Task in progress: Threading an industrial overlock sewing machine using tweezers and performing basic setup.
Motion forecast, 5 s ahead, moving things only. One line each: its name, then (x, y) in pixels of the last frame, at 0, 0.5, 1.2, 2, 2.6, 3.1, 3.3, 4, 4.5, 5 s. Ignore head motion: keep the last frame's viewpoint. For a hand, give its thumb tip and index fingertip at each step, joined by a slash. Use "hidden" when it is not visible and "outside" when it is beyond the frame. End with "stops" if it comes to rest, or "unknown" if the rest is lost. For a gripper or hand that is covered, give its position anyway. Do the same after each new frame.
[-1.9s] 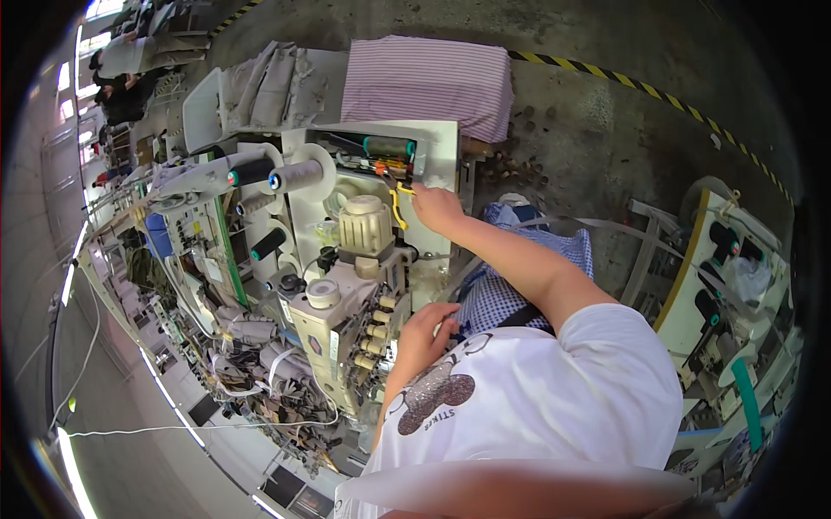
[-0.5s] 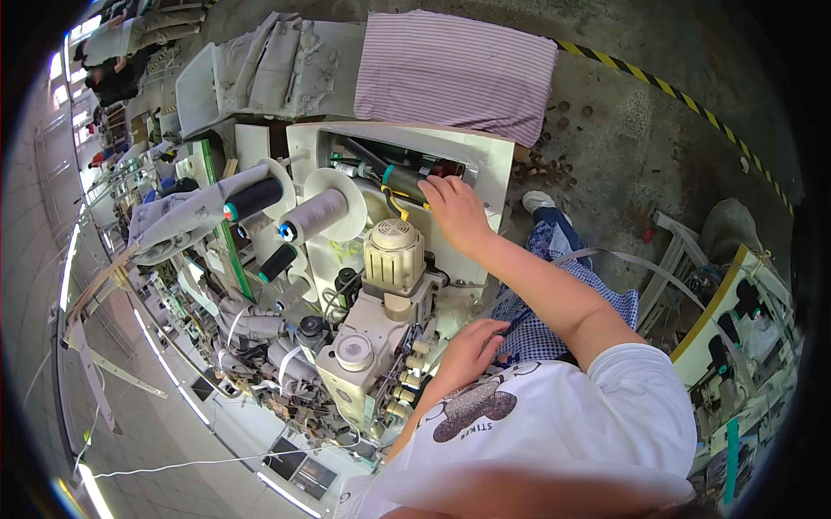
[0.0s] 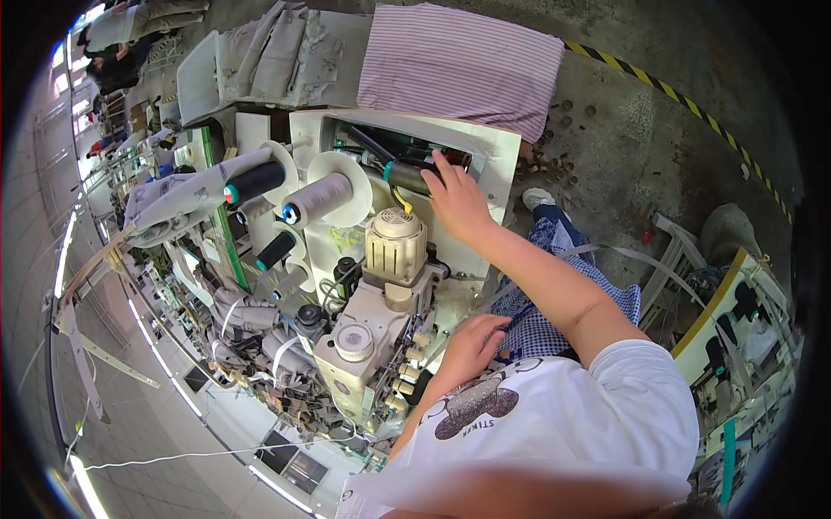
dark green thread cone: (409, 178) (410, 176) (412, 170) (426, 159) stops
left hand: (501, 333)/(506, 318) (499, 334)/(504, 320) (502, 339)/(506, 324) (475, 372)/(475, 358) (461, 375)/(460, 362) (500, 345)/(502, 335) (530, 346)/(534, 339) (533, 346)/(535, 340) (440, 350)/(440, 346) (430, 356)/(429, 351)
right hand: (437, 196)/(429, 168) (431, 196)/(428, 166) (433, 187)/(430, 156) (483, 225)/(473, 218) (419, 325)/(414, 323) (547, 237)/(553, 231) (555, 191)/(562, 185) (468, 332)/(459, 331) (478, 328)/(472, 329) (457, 374)/(449, 378)

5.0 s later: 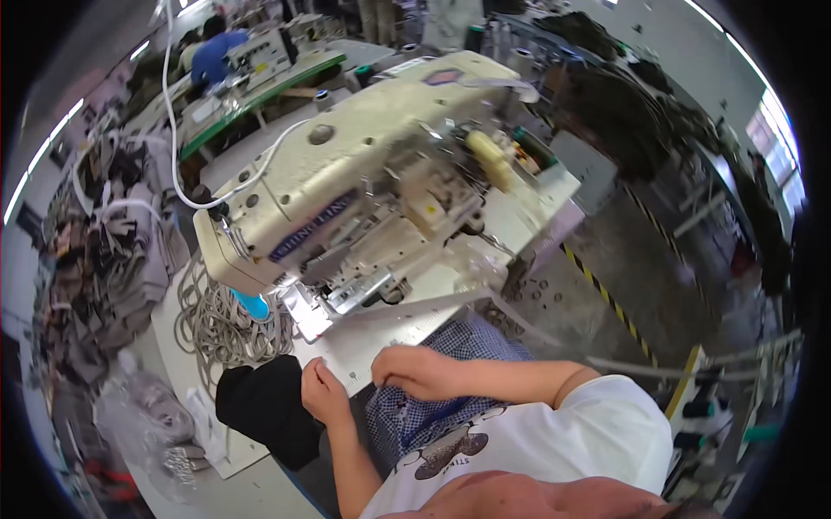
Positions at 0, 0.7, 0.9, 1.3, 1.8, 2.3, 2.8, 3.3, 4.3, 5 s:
black thread snips: hidden hidden (573, 98) (538, 81) (554, 97) (559, 91) (522, 239) (470, 366) hidden hidden
left hand: (321, 369)/(322, 363) (314, 365)/(313, 361) (313, 365)/(313, 361) (312, 365)/(311, 362) (312, 367)/(312, 364) (314, 367)/(313, 364) (423, 368)/(411, 357) (413, 360)/(433, 341) (367, 329)/(374, 331) (366, 352)/(369, 356)
right hand: (390, 385)/(377, 380) (567, 159)/(561, 140) (568, 106)/(549, 96) (544, 86)/(523, 83) (548, 104)/(542, 100) (555, 97)/(536, 98) (494, 349)/(478, 367) (479, 364)/(470, 391) (512, 313)/(505, 321) (558, 129)/(553, 125)

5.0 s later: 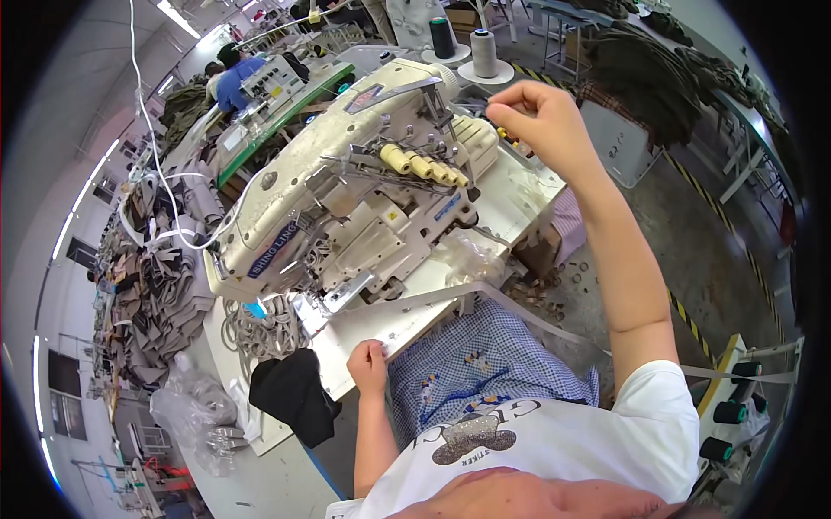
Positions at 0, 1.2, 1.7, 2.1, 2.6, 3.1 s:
right hand: (493, 109)/(495, 105) (466, 85)/(478, 82) (468, 87)/(479, 84) (464, 86)/(476, 83) stops

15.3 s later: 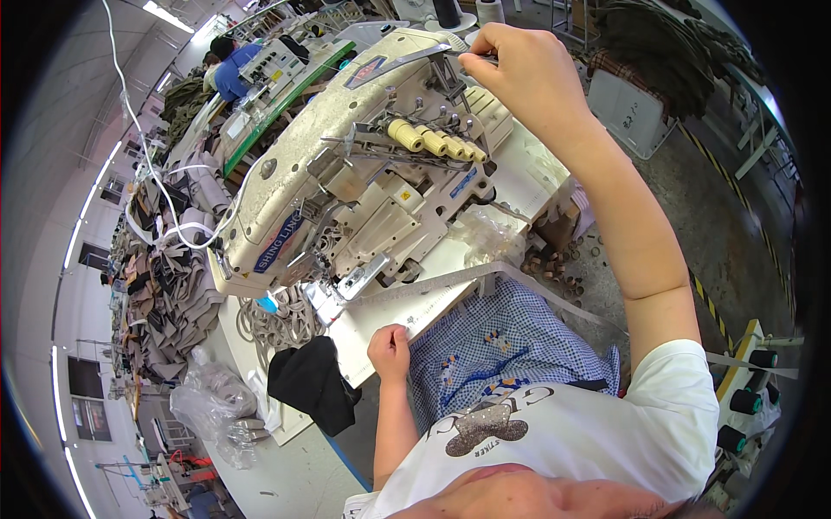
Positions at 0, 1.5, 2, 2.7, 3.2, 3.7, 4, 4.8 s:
black thread snips: (467, 53) (466, 54) (468, 59) (467, 55) (472, 61) (532, 96) (529, 116) (495, 99)
right hand: (467, 59)/(483, 53) (467, 60)/(485, 53) (468, 64)/(485, 56) (467, 62)/(482, 55) (473, 67)/(489, 58) (519, 91)/(528, 86) (522, 131)/(516, 126) (470, 110)/(476, 117)

